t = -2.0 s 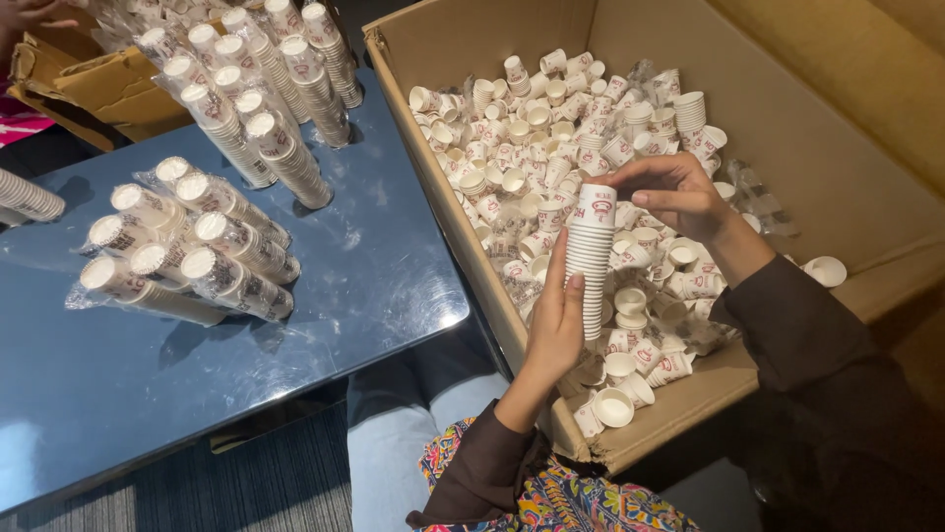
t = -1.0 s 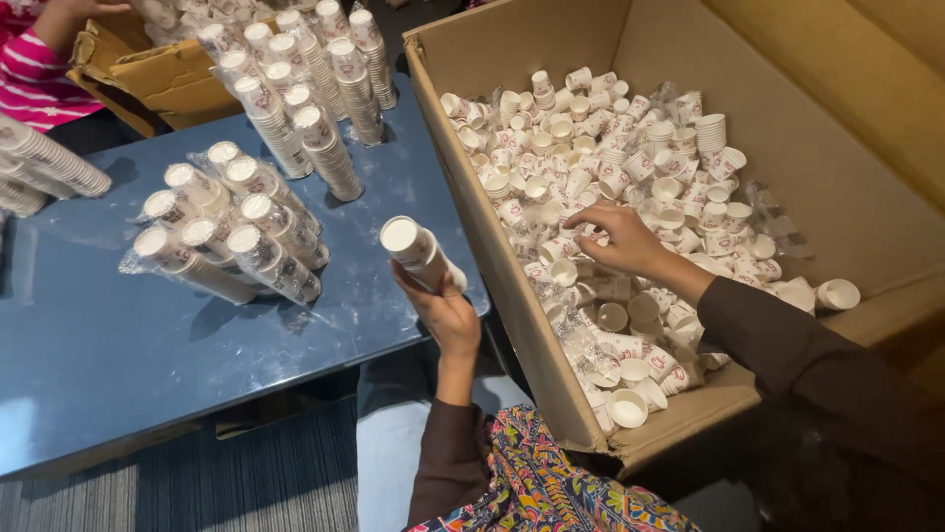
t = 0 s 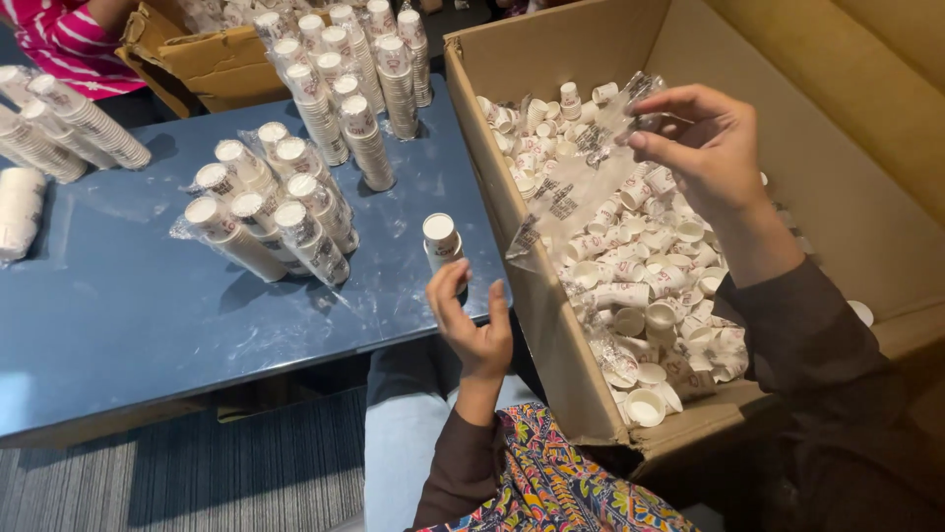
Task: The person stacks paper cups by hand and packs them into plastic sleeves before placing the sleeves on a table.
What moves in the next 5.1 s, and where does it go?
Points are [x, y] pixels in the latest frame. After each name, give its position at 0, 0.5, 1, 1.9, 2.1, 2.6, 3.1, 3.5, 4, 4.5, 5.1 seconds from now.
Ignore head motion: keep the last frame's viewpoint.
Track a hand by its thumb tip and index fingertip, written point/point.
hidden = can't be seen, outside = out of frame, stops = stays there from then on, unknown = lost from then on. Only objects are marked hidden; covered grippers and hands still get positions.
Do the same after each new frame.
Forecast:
clear printed plastic sleeve: [579, 174] [552, 198] [592, 320] [551, 226] [529, 229] [547, 287] [585, 201] [625, 192] hidden hidden [627, 223]
clear printed plastic sleeve: hidden hidden hidden hidden hidden hidden hidden hidden [562, 196] [577, 225] [510, 359]
left hand: [489, 285]/[454, 271] [524, 303]/[517, 286] [541, 300]/[533, 287] [509, 298]/[493, 285] [467, 290]/[464, 288] [457, 291]/[455, 282] [499, 291]/[483, 276] [531, 292]/[523, 282] [534, 292]/[526, 284] [524, 287]/[527, 279] [493, 296]/[488, 293]
right hand: [633, 142]/[636, 112] [609, 158]/[613, 127] [581, 272]/[570, 238] [602, 178]/[613, 181] [605, 205]/[602, 184] [512, 279]/[495, 303] [604, 170]/[606, 174] [635, 183]/[643, 157] [581, 201]/[580, 189] [592, 191]/[594, 179] [528, 285]/[522, 281]

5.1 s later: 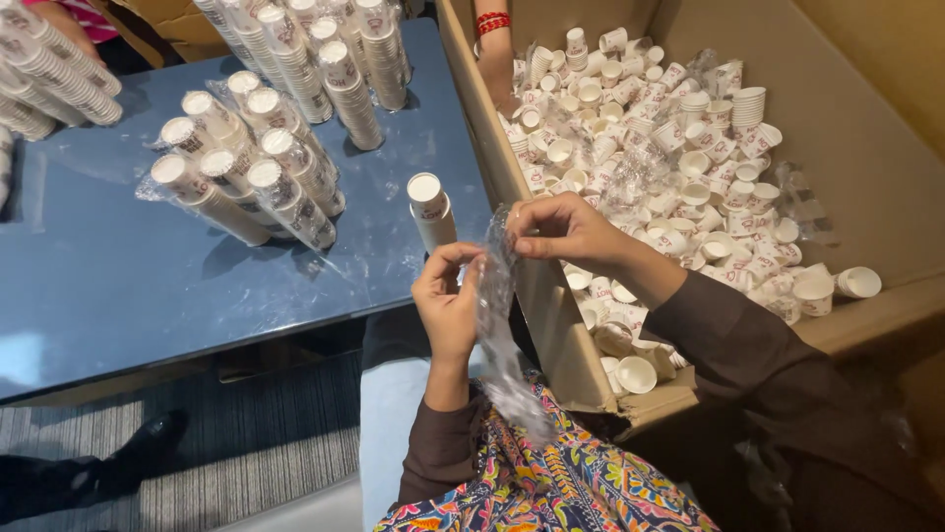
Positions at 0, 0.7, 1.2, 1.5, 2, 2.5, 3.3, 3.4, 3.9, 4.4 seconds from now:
stack of white paper cups: [433, 213] [433, 213] [433, 213] [436, 223] [432, 252] [543, 362] [524, 356] [526, 355] [518, 372] [519, 358]
clear printed plastic sleeve: [502, 325] [458, 240] [459, 151] [434, 207] [432, 252] [543, 362] [524, 352] [526, 352] [519, 366] [519, 358]
left hand: [486, 259]/[480, 256] [391, 208]/[401, 209] [402, 192]/[413, 204] [413, 226]/[409, 238] [441, 238]/[422, 242] [461, 263]/[455, 267] [494, 275]/[501, 280] [496, 273]/[506, 277] [502, 279]/[497, 231] [456, 274]/[436, 242]
right hand: [522, 249]/[517, 245] [438, 180]/[427, 178] [456, 177]/[454, 181] [459, 218]/[463, 221] [448, 204]/[445, 215] [493, 248]/[487, 268] [537, 242]/[524, 256] [533, 245]/[523, 256] [517, 214]/[517, 222] [486, 262]/[488, 269]

